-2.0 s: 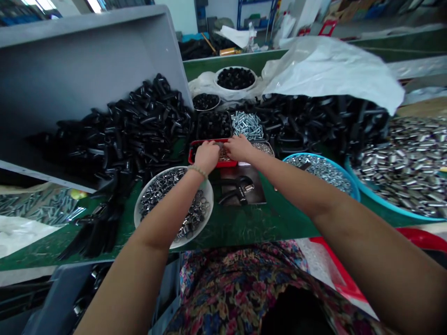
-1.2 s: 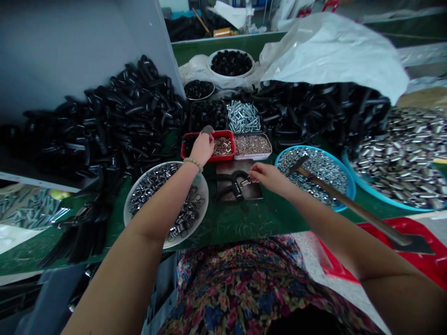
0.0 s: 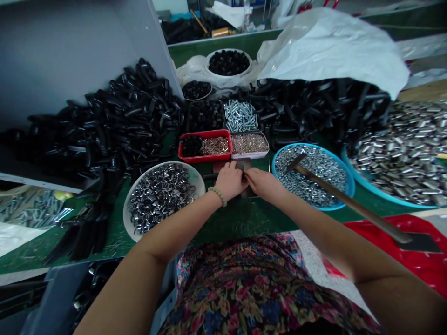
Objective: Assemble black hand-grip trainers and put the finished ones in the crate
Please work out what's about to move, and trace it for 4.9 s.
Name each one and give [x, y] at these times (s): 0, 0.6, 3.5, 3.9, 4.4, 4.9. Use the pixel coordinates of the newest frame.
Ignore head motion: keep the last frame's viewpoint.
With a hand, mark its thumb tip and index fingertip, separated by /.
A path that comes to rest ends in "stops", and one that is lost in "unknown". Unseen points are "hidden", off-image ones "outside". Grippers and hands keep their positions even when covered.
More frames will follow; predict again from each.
left hand: [248, 180]/[239, 176] [249, 178]/[241, 175] [242, 140]/[239, 137] [235, 147]/[237, 146] [238, 177]/[235, 174] [235, 184]/[236, 183]
right hand: [247, 178]/[247, 179] [283, 170]/[280, 158] [237, 140]/[236, 136] [246, 163]/[244, 165] [242, 167]/[241, 167] [243, 166]/[242, 168]

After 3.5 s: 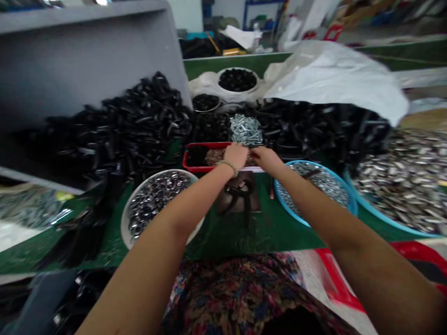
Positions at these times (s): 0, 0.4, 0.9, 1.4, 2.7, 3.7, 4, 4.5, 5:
black hand-grip trainer: [239, 194] [239, 194] [246, 198] [246, 195] [246, 196] [249, 198] [245, 196] stops
wooden-handled hammer: [318, 181] [318, 181] [318, 181] [318, 181] [329, 201] [261, 192] [259, 204] [302, 202] [298, 208]
left hand: [249, 155]/[246, 152] [242, 161]/[244, 161] [243, 191]/[241, 188] [240, 198]/[241, 197] [241, 204]/[242, 196] [242, 205]/[241, 202] [232, 162]/[229, 158] [254, 153]/[251, 154] [249, 186]/[248, 186]
right hand: [244, 155]/[244, 151] [252, 178]/[250, 179] [248, 182]/[246, 182] [250, 181]/[248, 182] [330, 204]/[332, 196] [273, 195]/[267, 182] [269, 208]/[263, 192] [297, 204]/[295, 189] [292, 210]/[288, 196]

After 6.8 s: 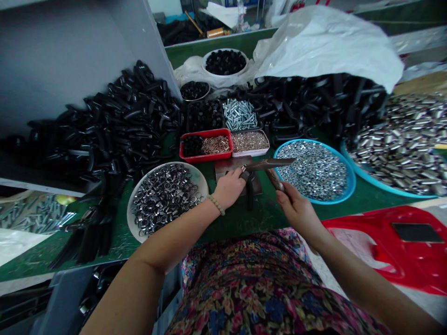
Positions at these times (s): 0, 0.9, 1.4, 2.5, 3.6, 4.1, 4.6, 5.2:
black hand-grip trainer: [248, 181] [241, 181] [241, 181] [251, 186] [57, 237] hidden hidden hidden
wooden-handled hammer: [281, 189] [281, 180] [322, 169] [333, 186] stops
silver bolt: hidden hidden hidden hidden hidden hidden [260, 164] [248, 184]
left hand: [244, 181]/[242, 180] [232, 202]/[237, 189] [202, 152]/[200, 152] [228, 182]/[230, 173] [61, 241]/[58, 247] [165, 137]/[165, 136] [196, 125]/[197, 121] [243, 178]/[241, 170]
right hand: [277, 192]/[273, 182] [269, 189]/[263, 171] [319, 171]/[320, 158] [264, 185]/[264, 195] unknown

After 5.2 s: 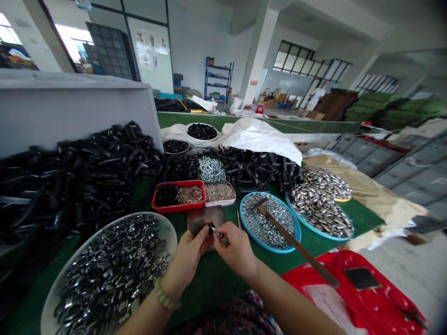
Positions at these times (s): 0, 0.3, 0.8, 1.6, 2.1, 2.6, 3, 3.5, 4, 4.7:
silver bolt: [217, 234] [214, 236] [204, 254] [206, 263] [231, 247] [289, 231] [251, 237] [237, 244] [229, 239] [230, 236]
black adjustment knob: [210, 228] [208, 241] [210, 263] [213, 279] [238, 258] [293, 243] [258, 248] [247, 251] [239, 246] [239, 243]
small silver nut: hidden hidden hidden hidden hidden hidden [246, 230] [233, 240] [224, 235] [227, 233]
left hand: [212, 228]/[211, 219] [211, 240]/[212, 232] [180, 260]/[184, 253] [170, 252]/[168, 255] [236, 252]/[231, 234] [270, 226]/[270, 227] [246, 231]/[247, 224] [232, 243]/[234, 236] [215, 241]/[224, 242] [157, 191]/[156, 188]
right hand: [216, 234]/[213, 232] [213, 240]/[212, 228] [211, 261]/[206, 256] [218, 284]/[206, 279] [243, 266]/[232, 253] [296, 247]/[294, 239] [261, 250]/[255, 243] [246, 252]/[242, 246] [237, 253]/[233, 242] [241, 245]/[236, 238]

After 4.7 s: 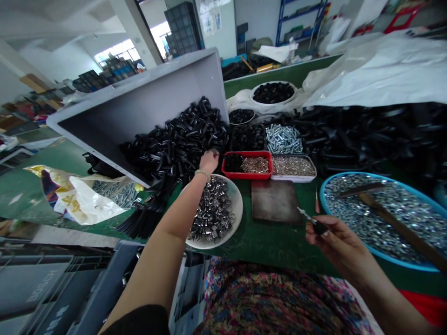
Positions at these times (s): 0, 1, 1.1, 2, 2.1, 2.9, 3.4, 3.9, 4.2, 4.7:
wooden-handled hammer: [398, 224] [398, 224] [398, 224] [398, 224] [398, 224] [398, 224] [398, 224] [398, 224] [398, 224] [383, 213]
silver bolt: [307, 216] [303, 221] [303, 221] [294, 243] [294, 243] hidden hidden hidden hidden hidden
black adjustment knob: [319, 227] [315, 232] [314, 231] [302, 250] [301, 250] [270, 207] [276, 211] stops
black plastic grip handle with housing: hidden hidden [209, 143] [281, 233] [280, 233] [266, 198] [271, 202] [276, 204] stops
left hand: [226, 159]/[225, 157] [222, 155]/[217, 150] [217, 147]/[212, 139] [298, 253]/[290, 229] [303, 257]/[292, 231] [271, 211]/[272, 193] [273, 214]/[278, 200] [278, 216]/[275, 201] [277, 215]/[274, 199] [277, 215]/[274, 197]
right hand: [324, 230]/[316, 221] [320, 233]/[313, 226] [319, 233]/[313, 226] [304, 249]/[295, 230] [305, 250]/[296, 230] [266, 173]/[265, 173] [256, 162]/[256, 163] [285, 197]/[280, 196] [281, 195]/[281, 198] [365, 206]/[376, 202]

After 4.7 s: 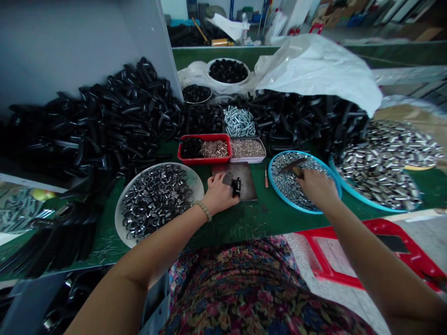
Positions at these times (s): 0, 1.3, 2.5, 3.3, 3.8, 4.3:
wooden-handled hammer: [307, 181] [345, 193] stops
black adjustment knob: [237, 194] [243, 173] [240, 187] [231, 181] hidden hidden
black plastic grip handle with housing: [235, 186] [233, 177] [228, 186] [218, 177] [234, 192] [234, 217]
steel spring: hidden hidden [243, 180] [223, 170] [226, 168] [236, 187]
black plastic lever handle: hidden hidden hidden hidden [299, 120] [271, 216]
left hand: [236, 197]/[234, 179] [243, 174]/[232, 166] [241, 190]/[232, 168] [235, 179]/[231, 178] [230, 173]/[229, 179] [241, 192]/[238, 199]

